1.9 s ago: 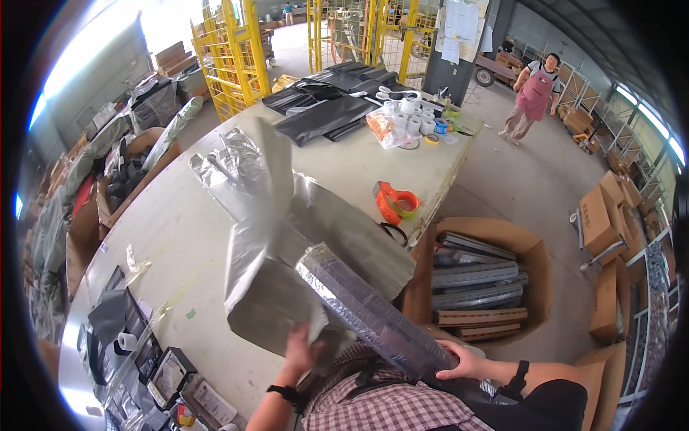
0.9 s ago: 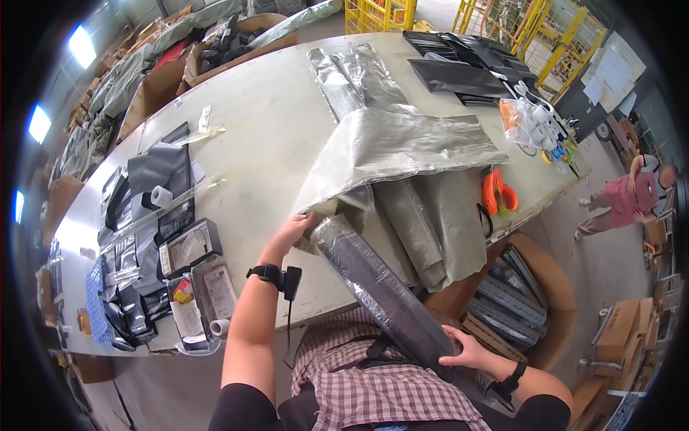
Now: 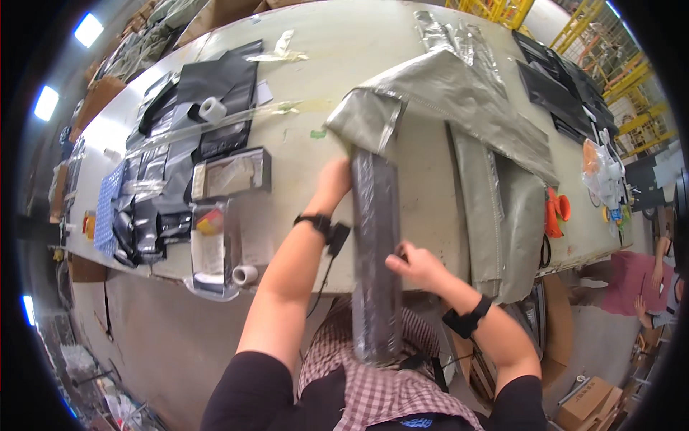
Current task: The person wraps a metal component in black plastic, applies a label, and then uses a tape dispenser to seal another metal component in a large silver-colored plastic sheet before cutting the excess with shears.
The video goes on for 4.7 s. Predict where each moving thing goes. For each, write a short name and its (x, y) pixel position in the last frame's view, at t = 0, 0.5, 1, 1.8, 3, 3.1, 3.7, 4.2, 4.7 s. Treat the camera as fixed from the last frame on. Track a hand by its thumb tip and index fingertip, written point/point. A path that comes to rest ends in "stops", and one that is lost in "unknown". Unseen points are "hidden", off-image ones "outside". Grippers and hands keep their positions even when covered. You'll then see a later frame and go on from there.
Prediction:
plastic-wrapped dark metal bundle: (376, 248) (366, 230) (366, 304) hidden hidden hidden hidden hidden hidden
silver woven plastic bag: (441, 102) (446, 96) (392, 109) (381, 148) (379, 190) (378, 189) (372, 150) (380, 140) (445, 207)
left hand: (350, 167)/(349, 166) (336, 165)/(330, 171) (327, 280)/(329, 275) (357, 282)/(363, 280) (347, 295)/(377, 298) (343, 297)/(374, 299) (342, 232)/(352, 236) (387, 237)/(417, 258) (454, 322)/(478, 319)
right hand: (389, 258)/(399, 248) (366, 143)/(387, 133) (394, 269)/(397, 268) (395, 273)/(391, 268) (432, 282)/(413, 281) (433, 284)/(416, 277) (428, 228)/(418, 235) (408, 231)/(405, 229) (553, 216)/(566, 208)

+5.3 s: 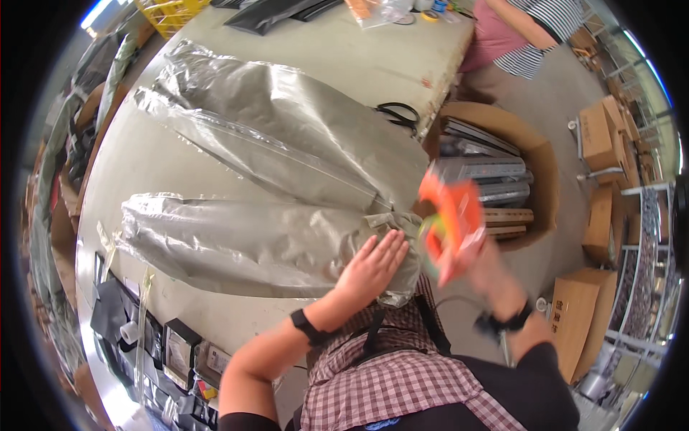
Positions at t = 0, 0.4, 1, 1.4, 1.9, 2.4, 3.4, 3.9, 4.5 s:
silver woven plastic bag: (269, 248) (301, 262) (301, 262) (301, 262) (301, 268) (292, 275) (271, 260) (284, 251) (292, 240)
orange tape dispenser: (450, 224) (382, 285) (370, 294) (364, 305) (386, 290) (407, 274) (446, 287) (457, 255) (437, 351)
stack of silver plastic bags: (285, 135) (285, 135) (285, 135) (285, 135) (285, 135) (312, 145) (294, 127) stops
left hand: (388, 270)/(402, 242) (395, 228)/(390, 240) (374, 201)/(374, 202) (356, 242)/(377, 194) (357, 302)/(386, 260) (342, 220)/(353, 206) (365, 295)/(381, 244) (370, 294)/(385, 246) (384, 270)/(394, 218)
right hand: (442, 237)/(437, 227) (365, 308)/(367, 304) (356, 318)/(353, 313) (364, 322)/(355, 319) (437, 228)/(389, 233) (404, 278)/(396, 262) (509, 299)/(439, 270) (519, 273)/(447, 258) (463, 374)/(419, 345)

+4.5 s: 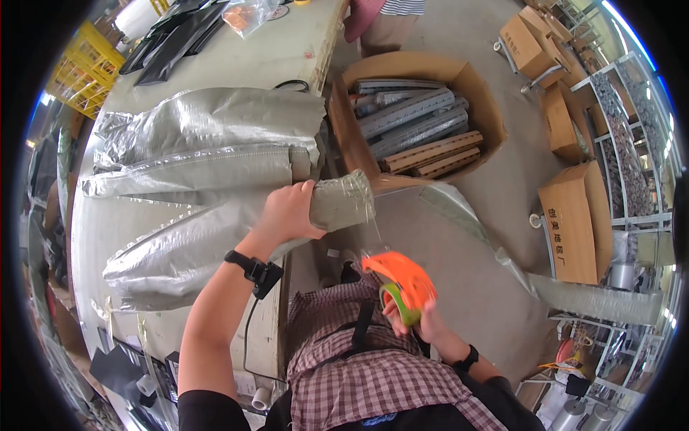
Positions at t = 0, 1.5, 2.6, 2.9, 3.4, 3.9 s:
silver woven plastic bag: (231, 239) (234, 263) (135, 259) hidden hidden hidden
orange tape dispenser: (401, 284) (277, 72) stops
left hand: (320, 230)/(310, 181) (176, 266)/(158, 263) (180, 272)/(173, 295) (181, 286)/(174, 315) (174, 275)/(174, 310) (174, 258)/(163, 292)
right hand: (441, 298)/(388, 289) (322, 108)/(320, 94) (336, 169)/(337, 156) (342, 163)/(341, 154) (347, 165)/(347, 168) (340, 186)/(336, 189)

